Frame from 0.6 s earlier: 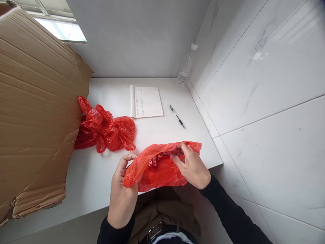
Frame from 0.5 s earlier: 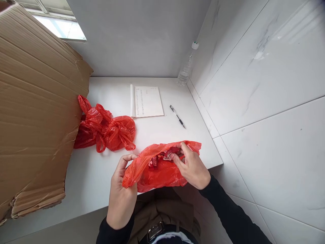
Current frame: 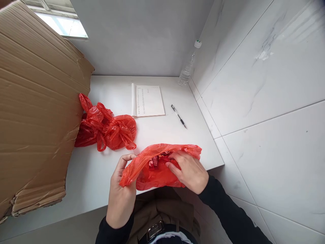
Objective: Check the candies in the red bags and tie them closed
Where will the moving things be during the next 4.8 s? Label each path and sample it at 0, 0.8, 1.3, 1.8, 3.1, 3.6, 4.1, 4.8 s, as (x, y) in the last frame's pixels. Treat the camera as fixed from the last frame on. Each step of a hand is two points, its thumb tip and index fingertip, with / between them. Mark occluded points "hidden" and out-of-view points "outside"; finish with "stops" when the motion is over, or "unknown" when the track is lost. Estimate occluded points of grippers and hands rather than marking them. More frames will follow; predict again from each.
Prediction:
red plastic bag of candies: (160, 167) (150, 167) (148, 169) (146, 171) (153, 170) stops
left hand: (140, 164)/(137, 163) (128, 163)/(124, 166) (124, 167)/(122, 167) (119, 166)/(118, 168) (129, 171)/(126, 168) stops
right hand: (169, 161)/(169, 159) (152, 163)/(148, 162) (145, 173)/(145, 161) (150, 169)/(148, 165) (166, 157)/(162, 154) (165, 155)/(170, 167) (167, 158)/(163, 157) (157, 161)/(153, 160)

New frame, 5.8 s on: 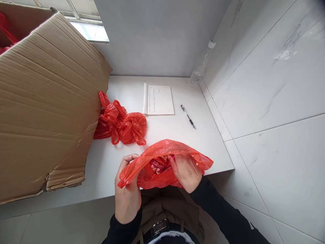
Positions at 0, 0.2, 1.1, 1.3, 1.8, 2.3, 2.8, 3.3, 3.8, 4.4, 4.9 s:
right hand: (169, 156)/(166, 156) (160, 174)/(157, 162) (164, 164)/(156, 159) (161, 165)/(159, 164) (177, 168)/(173, 168) (175, 163)/(171, 159) (166, 157)/(164, 154) (169, 157)/(167, 153) (171, 158)/(170, 159) (172, 154)/(167, 155) unknown

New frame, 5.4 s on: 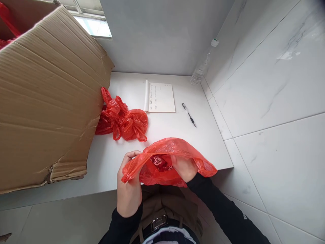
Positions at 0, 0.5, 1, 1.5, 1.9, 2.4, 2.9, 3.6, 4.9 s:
red plastic bag of candies: (166, 161) (167, 162) (168, 164) (169, 162) (173, 165) (180, 178) (176, 226) (168, 166) (177, 157)

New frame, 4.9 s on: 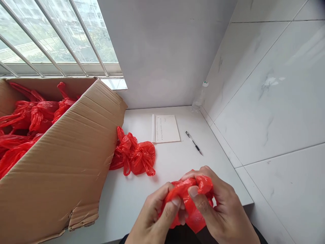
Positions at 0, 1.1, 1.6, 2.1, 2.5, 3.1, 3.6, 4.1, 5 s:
red plastic bag of candies: (189, 202) (175, 213) (181, 215) (186, 222) (184, 216) (175, 199) (171, 195) (171, 195) (173, 206)
right hand: (191, 189)/(185, 188) (185, 206)/(180, 197) (188, 199)/(176, 182) (179, 199)/(170, 196) (183, 188)/(181, 189) (200, 180)/(198, 180) (177, 203)/(174, 200) (178, 201)/(176, 198) (184, 215)/(184, 189)

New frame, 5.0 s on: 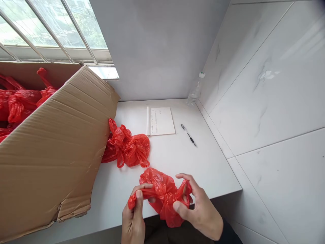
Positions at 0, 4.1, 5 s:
red plastic bag of candies: (137, 150) (148, 186) (162, 191)
left hand: (142, 193)/(150, 186) (125, 209)/(124, 193) (149, 193)/(147, 175)
right hand: (176, 203)/(176, 180) (157, 192)/(154, 186) (182, 186)/(180, 173)

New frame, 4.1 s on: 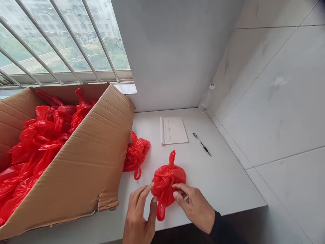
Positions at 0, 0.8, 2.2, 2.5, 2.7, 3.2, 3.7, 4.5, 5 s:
red plastic bag of candies: (168, 183) (182, 188) (179, 186) (180, 187) (185, 184) (185, 206) (182, 200) (180, 198) (182, 196)
left hand: (151, 202)/(149, 187) (170, 189)/(166, 173) unknown
right hand: (177, 189)/(173, 185) (199, 185)/(196, 172) (213, 174)/(210, 175) (219, 184)/(225, 167) (204, 192)/(197, 179) (195, 196)/(195, 197) (179, 202)/(177, 194) (185, 191)/(181, 188) (181, 185)/(179, 182)

